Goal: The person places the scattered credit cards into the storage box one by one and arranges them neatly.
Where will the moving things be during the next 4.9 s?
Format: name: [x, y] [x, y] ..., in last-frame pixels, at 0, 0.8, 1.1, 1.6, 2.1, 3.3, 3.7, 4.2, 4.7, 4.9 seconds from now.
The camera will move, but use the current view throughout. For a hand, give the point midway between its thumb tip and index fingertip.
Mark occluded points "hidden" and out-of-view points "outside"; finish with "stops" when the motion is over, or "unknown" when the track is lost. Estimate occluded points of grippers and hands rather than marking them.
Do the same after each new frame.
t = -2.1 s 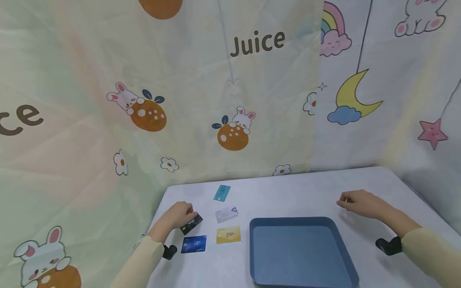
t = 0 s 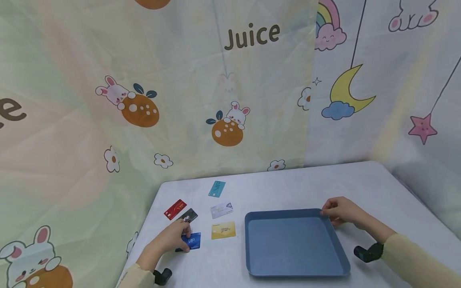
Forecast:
blue VIP card: [189, 242] [188, 241] [188, 241] [189, 241] [191, 240] [211, 226] [220, 224] [231, 224] [245, 227] [251, 230]
left hand: [191, 244] [191, 240] [191, 239] [190, 238] [190, 236] [207, 220] [216, 219] [228, 219] [240, 222] [246, 224]

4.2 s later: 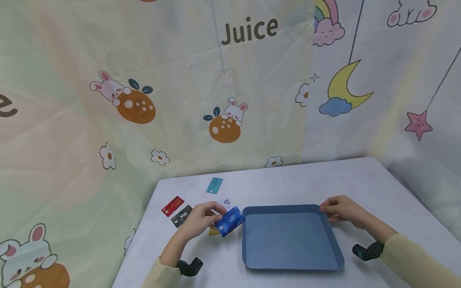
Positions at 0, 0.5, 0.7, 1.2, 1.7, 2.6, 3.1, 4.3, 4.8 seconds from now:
blue VIP card: [229, 221] [242, 224] [249, 227] [261, 231] [274, 235] [295, 245] [303, 252] [318, 257] [318, 257]
left hand: [226, 216] [238, 219] [244, 220] [254, 224] [265, 228] [290, 235] [297, 240] [310, 247] [310, 247]

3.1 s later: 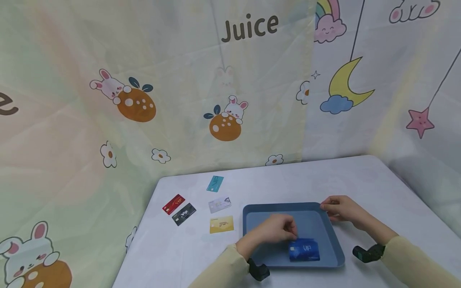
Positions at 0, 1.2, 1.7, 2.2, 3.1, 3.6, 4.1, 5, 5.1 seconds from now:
blue VIP card: [304, 250] [318, 255] stops
left hand: [298, 238] [311, 245] [311, 244] [308, 241] [284, 225] [262, 212] [247, 211] [234, 213] [233, 213]

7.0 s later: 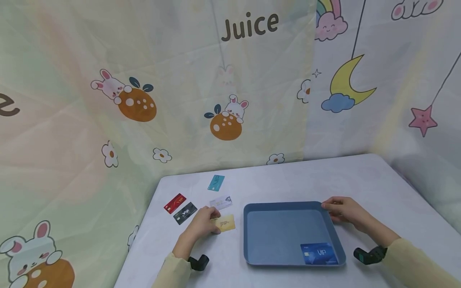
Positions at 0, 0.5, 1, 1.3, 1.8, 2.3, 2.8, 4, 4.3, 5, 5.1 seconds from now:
gold VIP card: [223, 223] [223, 224] [224, 226] [224, 226] [226, 224] [228, 221] [235, 218] [258, 223] [263, 226] [277, 232] [278, 233]
left hand: [222, 225] [223, 226] [224, 228] [225, 229] [226, 228] [229, 224] [236, 221] [258, 226] [263, 230] [277, 235] [279, 236]

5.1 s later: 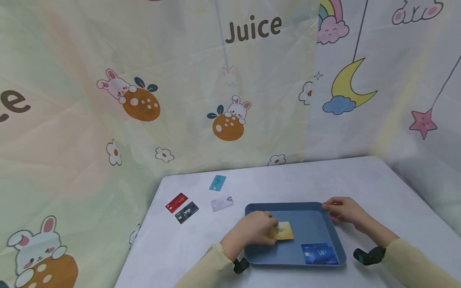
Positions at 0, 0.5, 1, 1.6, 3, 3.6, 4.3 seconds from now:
gold VIP card: [279, 231] [283, 234] [292, 234] [302, 234] [316, 236] stops
left hand: [280, 236] [283, 238] [289, 238] [300, 238] [315, 239] [311, 230] [292, 217]

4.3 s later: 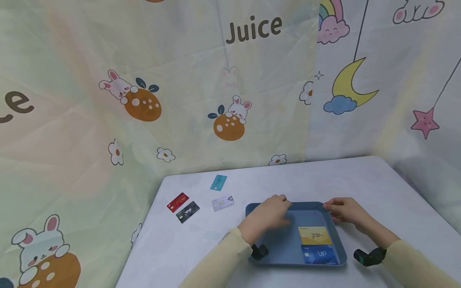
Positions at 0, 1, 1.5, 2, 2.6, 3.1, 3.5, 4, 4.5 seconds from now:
left hand: [292, 216] [266, 204] [255, 202] [245, 203] [232, 203] [224, 205] [221, 205] stops

